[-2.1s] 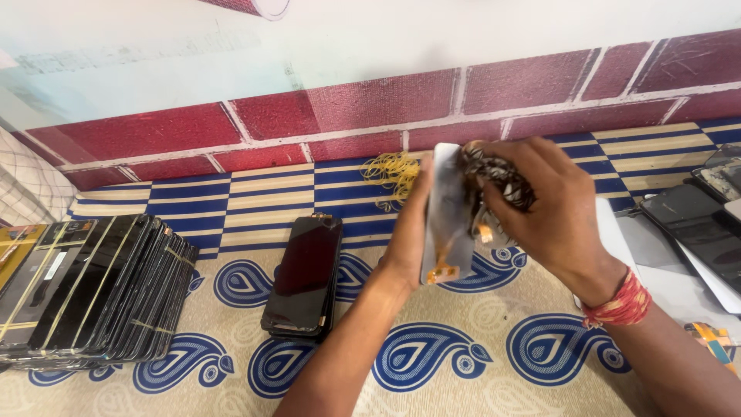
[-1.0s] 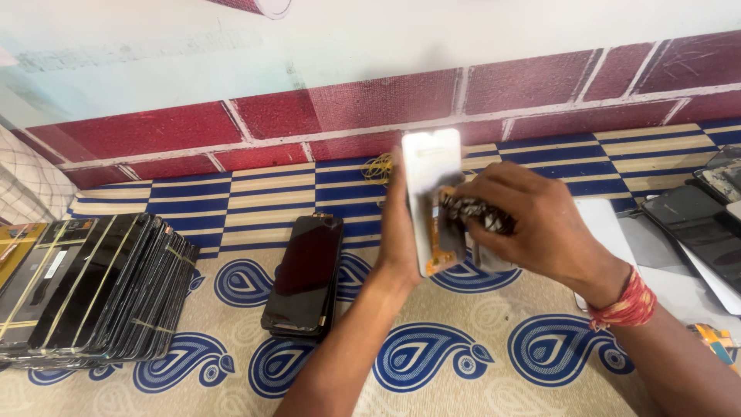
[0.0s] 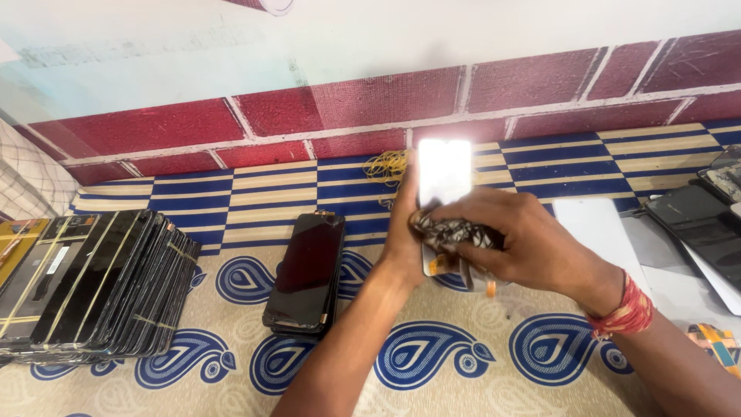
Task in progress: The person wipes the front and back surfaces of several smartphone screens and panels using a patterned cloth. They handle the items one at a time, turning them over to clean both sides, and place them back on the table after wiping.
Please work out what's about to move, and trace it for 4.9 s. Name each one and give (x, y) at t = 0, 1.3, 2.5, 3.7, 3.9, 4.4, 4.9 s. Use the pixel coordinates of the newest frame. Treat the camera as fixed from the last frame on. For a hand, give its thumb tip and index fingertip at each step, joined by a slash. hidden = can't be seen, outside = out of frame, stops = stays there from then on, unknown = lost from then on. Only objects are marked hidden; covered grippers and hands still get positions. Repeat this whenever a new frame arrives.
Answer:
black phone screen with silver back and orange flex cable: (445, 204) (419, 201) (461, 212) (463, 193) (460, 192) (450, 189) (429, 176)
brown and white patterned cloth: (461, 235) (489, 226) (510, 196) (518, 163) (506, 166) (489, 189) (489, 219)
left hand: (405, 158)/(471, 171) (367, 159)/(437, 154) (455, 170)/(450, 182) (439, 163)/(444, 145) (439, 166)/(447, 143) (426, 161)/(428, 139) (401, 153)/(404, 136)
right hand: (453, 255)/(430, 216) (488, 243)/(464, 212) (495, 178)/(485, 164) (503, 166)/(502, 129) (507, 178)/(493, 137) (491, 213)/(462, 180) (493, 240)/(458, 210)

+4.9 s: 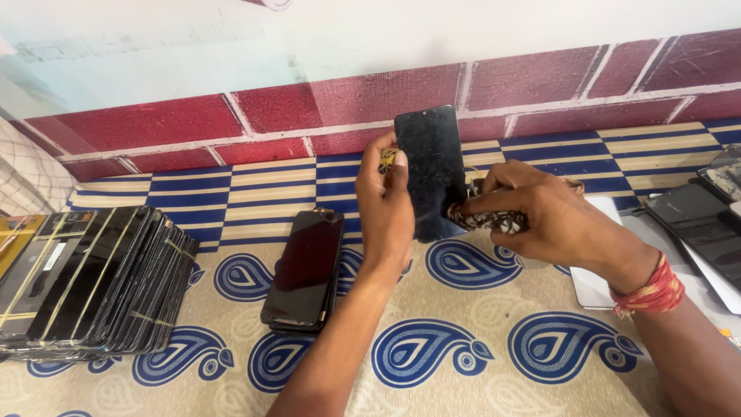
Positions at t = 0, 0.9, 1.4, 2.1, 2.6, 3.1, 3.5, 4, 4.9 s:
black phone screen with silver back and orange flex cable: (432, 174) (433, 178) (403, 166) (417, 161) (400, 156) (433, 162) (469, 183) (474, 201) (463, 179)
brown and white patterned cloth: (492, 218) (491, 194) (476, 217) (466, 204) (469, 224) (472, 215) (489, 189) (495, 175) (519, 161)
left hand: (404, 151)/(406, 133) (406, 152)/(410, 135) (373, 153)/(371, 136) (389, 150)/(391, 136) (366, 150)/(367, 137) (407, 149)/(425, 158) (443, 171)/(456, 146) (458, 184)/(477, 157) (444, 170)/(454, 142)
right hand: (495, 238)/(461, 208) (502, 217)/(454, 167) (470, 246)/(434, 198) (475, 230)/(442, 166) (472, 247)/(433, 198) (476, 243)/(441, 184) (490, 215)/(470, 158) (497, 201)/(480, 139) (515, 181)/(510, 128)

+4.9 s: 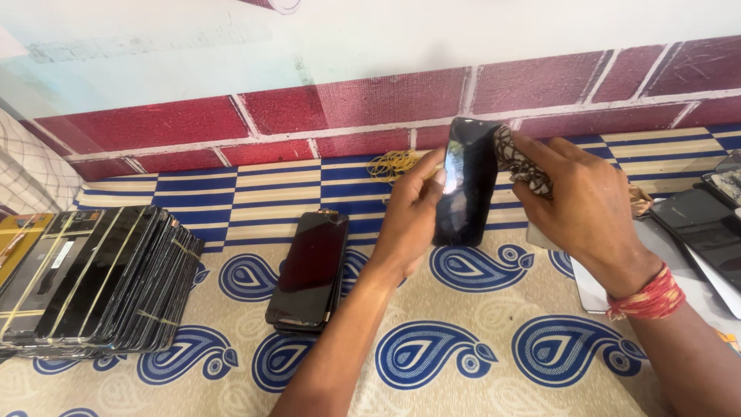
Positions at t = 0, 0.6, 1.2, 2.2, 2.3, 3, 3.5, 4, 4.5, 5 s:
black phone screen with silver back and orange flex cable: (467, 182) (471, 188) (464, 182) (452, 192) (452, 193) (454, 193) (451, 195) (451, 193) (449, 193) (429, 178)
brown and white patterned cloth: (522, 164) (511, 170) (500, 181) (470, 241) (471, 243) (466, 246) (498, 242) (469, 235) (485, 201) (477, 232)
left hand: (447, 173)/(458, 145) (452, 178)/(464, 151) (442, 170)/(448, 145) (431, 175)/(445, 159) (429, 176)/(446, 161) (433, 174)/(448, 162) (428, 174)/(437, 161) (429, 175)/(437, 162) (427, 173)/(439, 160) (403, 162)/(416, 149)
right hand: (519, 185)/(514, 132) (508, 193)/(504, 132) (496, 206)/(483, 148) (476, 262)/(436, 229) (476, 266)/(438, 237) (476, 269)/(435, 234) (495, 256)/(465, 238) (474, 259)/(421, 202) (487, 224)/(470, 174) (483, 250)/(447, 222)

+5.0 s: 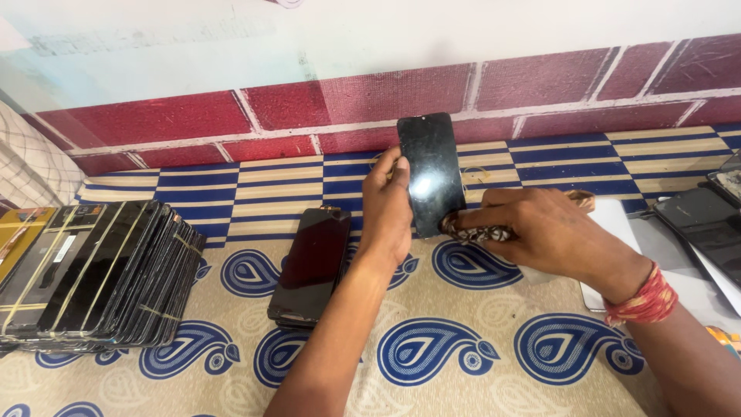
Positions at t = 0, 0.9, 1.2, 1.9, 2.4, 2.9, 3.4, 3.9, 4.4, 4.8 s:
black phone screen with silver back and orange flex cable: (432, 175) (432, 174) (422, 176) (389, 198) (361, 211) (310, 235) (305, 256) (322, 267) stops
brown and white patterned cloth: (479, 229) (479, 227) (476, 217) (455, 238) (422, 262) (414, 269) (416, 269) (417, 269) (421, 269) (424, 259)
left hand: (406, 159)/(419, 145) (405, 158)/(420, 145) (408, 152)/(420, 148) (376, 158)/(381, 168) (348, 167)/(361, 156) (302, 193)/(310, 187) (296, 207)/(287, 210) (322, 197)/(278, 216) (355, 236)/(322, 209) (361, 230)/(320, 189)
right hand: (485, 248)/(449, 219) (480, 245)/(446, 213) (479, 239)/(442, 194) (460, 264)/(422, 215) (420, 296)/(390, 224) (411, 301)/(374, 230) (413, 305)/(384, 234) (423, 303)/(384, 236) (426, 302)/(391, 237) (425, 288)/(401, 226)

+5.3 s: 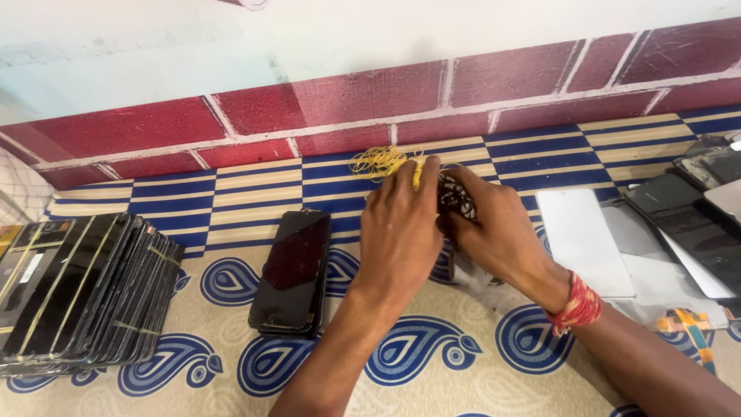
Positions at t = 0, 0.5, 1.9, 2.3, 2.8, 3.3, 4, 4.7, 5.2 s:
brown and white patterned cloth: (460, 214) (493, 251) (669, 240) (720, 243) outside (735, 231) (734, 214) (672, 225) (659, 220)
black phone screen with loose silver backing sheet: (678, 217) (678, 217) (678, 217) (678, 217) (678, 217) (698, 233) (620, 218) (586, 218) (574, 214)
left hand: (422, 214)/(427, 160) (481, 195)/(491, 156) (614, 179)/(615, 186) (640, 198)/(630, 197) (634, 190)/(636, 187) (652, 197)/(615, 186) (566, 170)/(569, 163) (545, 166)/(530, 155) (584, 194)/(540, 148)
right hand: (447, 215)/(445, 182) (476, 204)/(486, 194) (620, 221)/(632, 231) (674, 224)/(681, 216) (719, 203)/(712, 197) (691, 209)/(696, 207) (689, 183)/(702, 194) (617, 194)/(634, 211) (609, 187)/(638, 200)

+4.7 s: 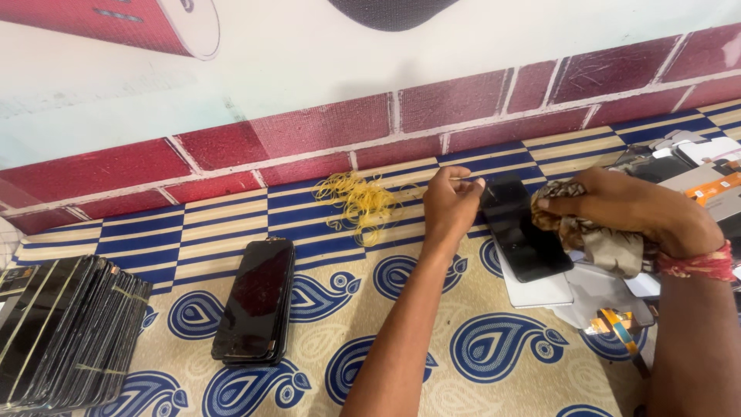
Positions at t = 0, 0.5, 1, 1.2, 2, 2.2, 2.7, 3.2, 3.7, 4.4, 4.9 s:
brown and white patterned cloth: (591, 229) (582, 225) (591, 219) (587, 221) (566, 224) (566, 224) (556, 225) (548, 227) (546, 227) (546, 226) (556, 225)
black phone screen with loose silver backing sheet: (524, 227) (514, 224) (510, 219) (506, 217) (493, 215) (494, 216) (492, 218) (488, 219) (485, 220) stops
left hand: (481, 182)/(469, 173) (517, 206)/(477, 166) (534, 208)/(479, 168) (527, 209)/(474, 164) (505, 192)/(482, 160) (500, 188)/(482, 159) (488, 189)/(480, 160) (486, 190)/(478, 163) (483, 193)/(472, 162) (478, 193)/(467, 163) (469, 192)/(459, 165)
right hand: (542, 204)/(561, 219) (536, 199)/(565, 208) (532, 190)/(570, 217) (533, 191)/(574, 223) (509, 211)/(529, 216) (509, 211)/(526, 216) (503, 212)/(520, 216) (492, 213)/(511, 213) (489, 212)/(502, 208) (494, 211)/(500, 205) (509, 209)/(530, 213)

